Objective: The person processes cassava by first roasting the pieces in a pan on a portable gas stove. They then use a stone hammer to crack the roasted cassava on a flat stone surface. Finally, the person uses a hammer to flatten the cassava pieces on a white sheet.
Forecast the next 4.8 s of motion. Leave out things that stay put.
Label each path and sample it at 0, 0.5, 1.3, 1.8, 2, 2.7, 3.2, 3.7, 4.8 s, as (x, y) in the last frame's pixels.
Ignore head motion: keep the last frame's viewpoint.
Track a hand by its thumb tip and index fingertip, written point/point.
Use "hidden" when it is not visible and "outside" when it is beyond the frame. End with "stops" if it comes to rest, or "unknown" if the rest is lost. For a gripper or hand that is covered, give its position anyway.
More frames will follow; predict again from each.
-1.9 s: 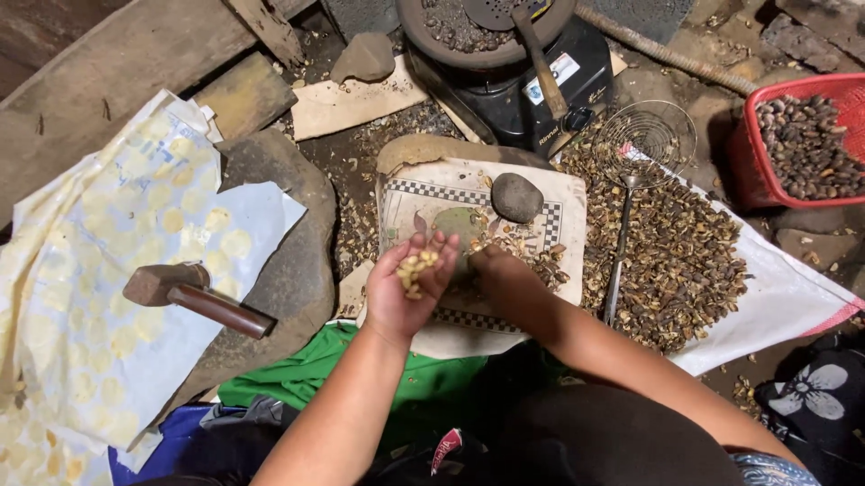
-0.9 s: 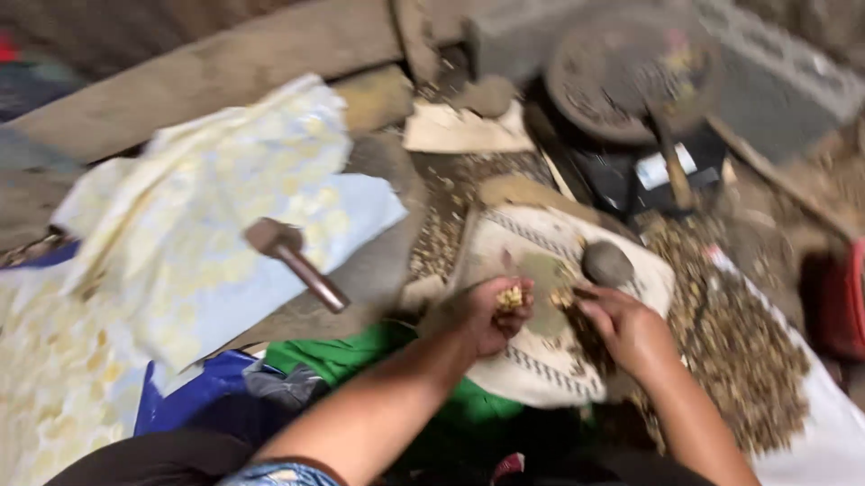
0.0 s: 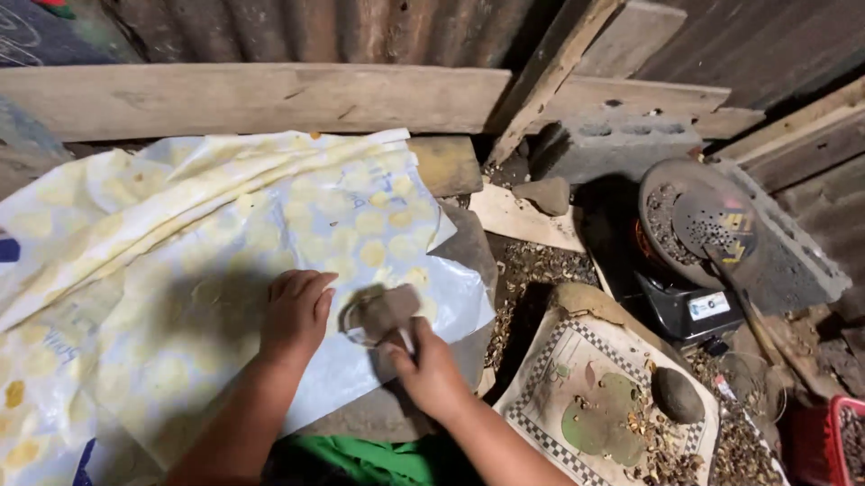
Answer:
metal hammer with brown handle: (396, 325) (512, 299) (470, 295) (537, 280) (473, 289) (474, 297) (472, 334) (473, 329) (505, 282)
left hand: (331, 293)/(332, 277) (424, 290)/(431, 275) (284, 267)/(284, 263) (429, 280)/(434, 263) (353, 292)/(344, 262) (389, 296)/(384, 306) (389, 288)/(393, 283) (345, 277)/(351, 280) (376, 281)/(355, 240)
right hand: (395, 356)/(408, 338) (489, 321)/(508, 314) (457, 311)/(487, 295) (503, 300)/(512, 294) (459, 304)/(488, 290) (461, 314)/(486, 300) (467, 350)/(491, 339) (463, 342)/(485, 339) (480, 299)/(503, 301)

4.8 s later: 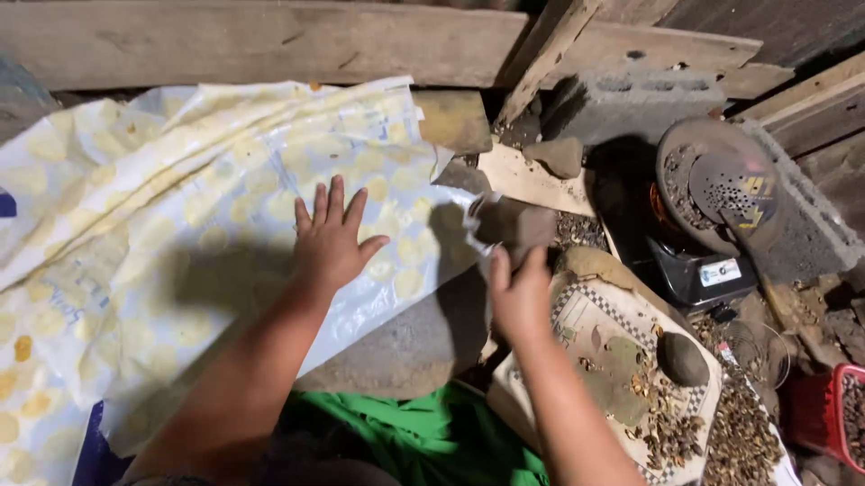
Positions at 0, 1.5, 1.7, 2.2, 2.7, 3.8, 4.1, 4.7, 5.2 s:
metal hammer with brown handle: (516, 239) (475, 257) (458, 258) (450, 284) (449, 279) (403, 315) (444, 281) (393, 301) (397, 280)
left hand: (382, 237)/(361, 194) (318, 230)/(312, 220) (325, 223)/(324, 223) (380, 260)/(378, 238) (316, 235)/(319, 225) (297, 260)/(295, 253) (371, 303)/(370, 294) (299, 240)/(298, 230) (331, 278)/(328, 273)
right hand: (490, 256)/(513, 259) (454, 277)/(484, 275) (447, 280)/(472, 278) (449, 299)/(474, 300) (439, 291)/(466, 288) (396, 330)/(428, 327) (420, 319)/(451, 321) (387, 321)/(416, 312) (383, 309)/(414, 301)

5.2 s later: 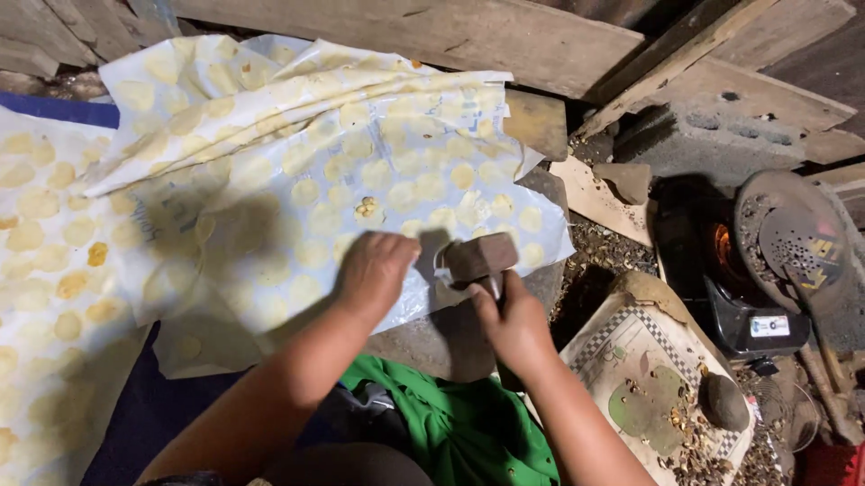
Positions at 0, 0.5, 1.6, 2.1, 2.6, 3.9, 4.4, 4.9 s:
metal hammer with brown handle: (484, 267) (448, 273) (444, 276) (438, 266) (461, 305) (482, 354) (516, 298) (459, 276)
white plastic sheet with flattened yellow chips: (318, 189) (318, 189) (318, 189) (324, 190) (324, 206) (317, 192) stops
left hand: (410, 253)/(410, 247) (382, 218)/(385, 203) (380, 245)/(379, 212) (378, 244)/(373, 213) (362, 244)/(367, 213) (395, 195)/(396, 186) (436, 284)/(436, 275) (373, 203)/(375, 191)
right hand: (469, 292)/(493, 291) (439, 291)/(465, 282) (440, 292)/(463, 279) (435, 289)/(462, 286) (455, 328)/(477, 329) (475, 376)/(500, 352) (505, 333)/(522, 337) (452, 302)/(478, 295)

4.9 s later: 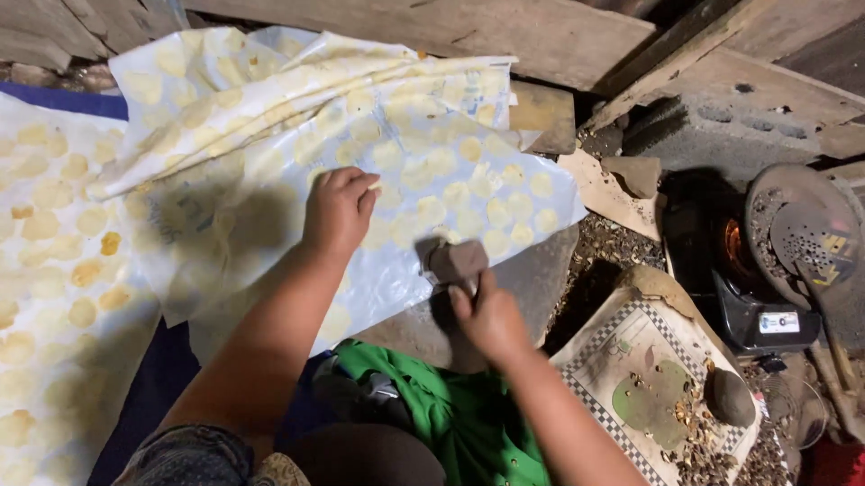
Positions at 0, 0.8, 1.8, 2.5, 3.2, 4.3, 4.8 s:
metal hammer with brown handle: (461, 270) (581, 279) (472, 265) (434, 269) (428, 285) (467, 232) (472, 264)
white plastic sheet with flattened yellow chips: (324, 182) (324, 182) (324, 182) (324, 182) (324, 182) (309, 170) (366, 143)
left hand: (375, 196)/(377, 185) (429, 276)/(435, 260) (400, 259)/(400, 256) (383, 200)/(384, 192) (364, 214)/(359, 184) (415, 154)/(400, 117) unknown
right hand: (453, 295)/(480, 289) (549, 306)/(542, 312) (459, 290)/(485, 295) (425, 293)/(449, 292) (418, 301)/(448, 296) (456, 253)/(483, 252) (668, 326)/(676, 329)

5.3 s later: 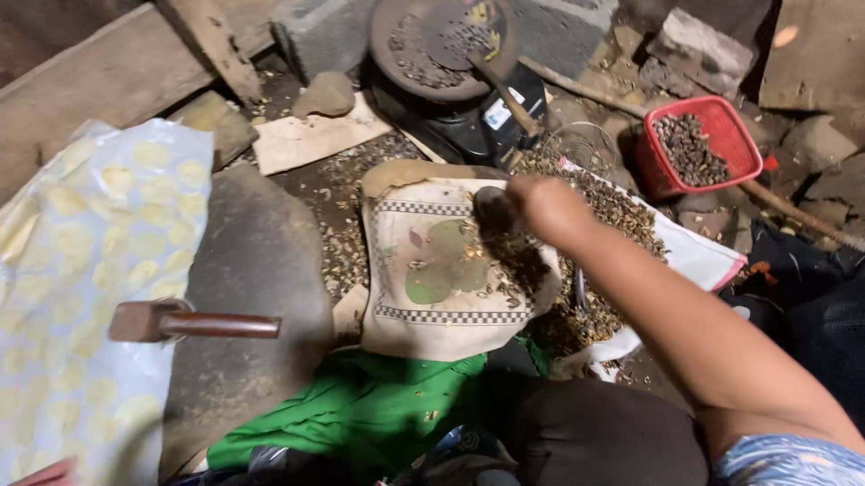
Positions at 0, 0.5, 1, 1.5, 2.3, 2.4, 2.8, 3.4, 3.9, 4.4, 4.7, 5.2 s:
perforated metal spatula: (476, 61) (476, 61) (476, 61) (476, 61) (476, 61) (476, 61) (476, 61) (513, 40) (479, 28) (485, 63) (449, 75) (468, 37)
left hand: (228, 482)/(251, 438) (340, 434)/(335, 367) (335, 453)/(333, 386) (426, 361)/(435, 336) (401, 268)/(411, 259) (409, 262)/(413, 256) (488, 310)/(488, 314) (443, 301)/(455, 295) (451, 301)/(460, 291) (456, 304)/(466, 297) (466, 299)/(472, 299) (465, 294)/(476, 291)
right hand: (515, 205)/(518, 199) (505, 255)/(501, 249) (512, 280)/(514, 280) (536, 246)/(534, 243) (518, 272)/(515, 255) (508, 291)/(503, 279) (534, 101)/(528, 117) (552, 98)/(542, 78) (525, 103)/(520, 80) (530, 105)/(522, 99) (492, 110)/(483, 107) (526, 121)/(520, 91)

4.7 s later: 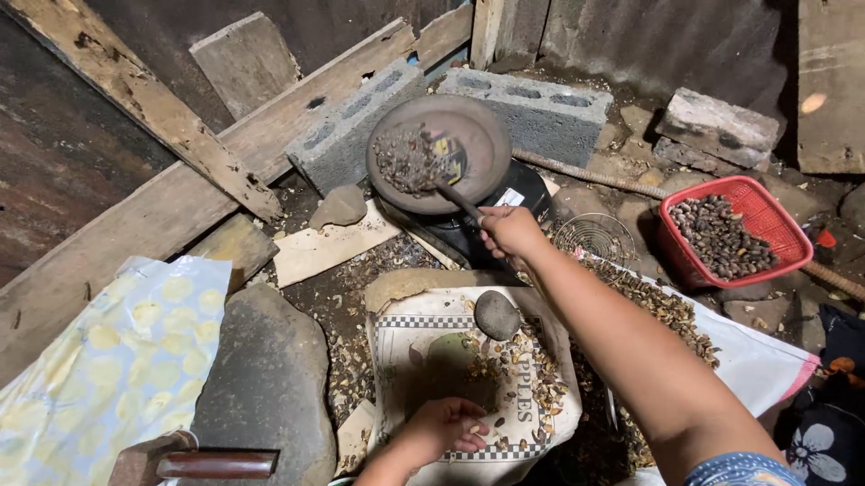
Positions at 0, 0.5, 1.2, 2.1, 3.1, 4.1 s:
metal hammer with brown handle: (181, 464) (181, 464) (181, 464) (256, 452) (77, 463) (78, 479)
white plastic sheet with flattened yellow chips: (115, 371) (115, 371) (115, 371) (115, 371) outside outside
perforated metal spatula: (443, 185) (454, 155) (461, 179) (322, 257) stops
left hand: (472, 419)/(481, 417) (473, 410)/(487, 405) (286, 439)/(296, 434) outside outside outside
right hand: (484, 219)/(477, 215) (517, 231)/(508, 201) (493, 202)/(496, 164) (265, 472)/(293, 450) outside/(140, 458) outside/(131, 463)

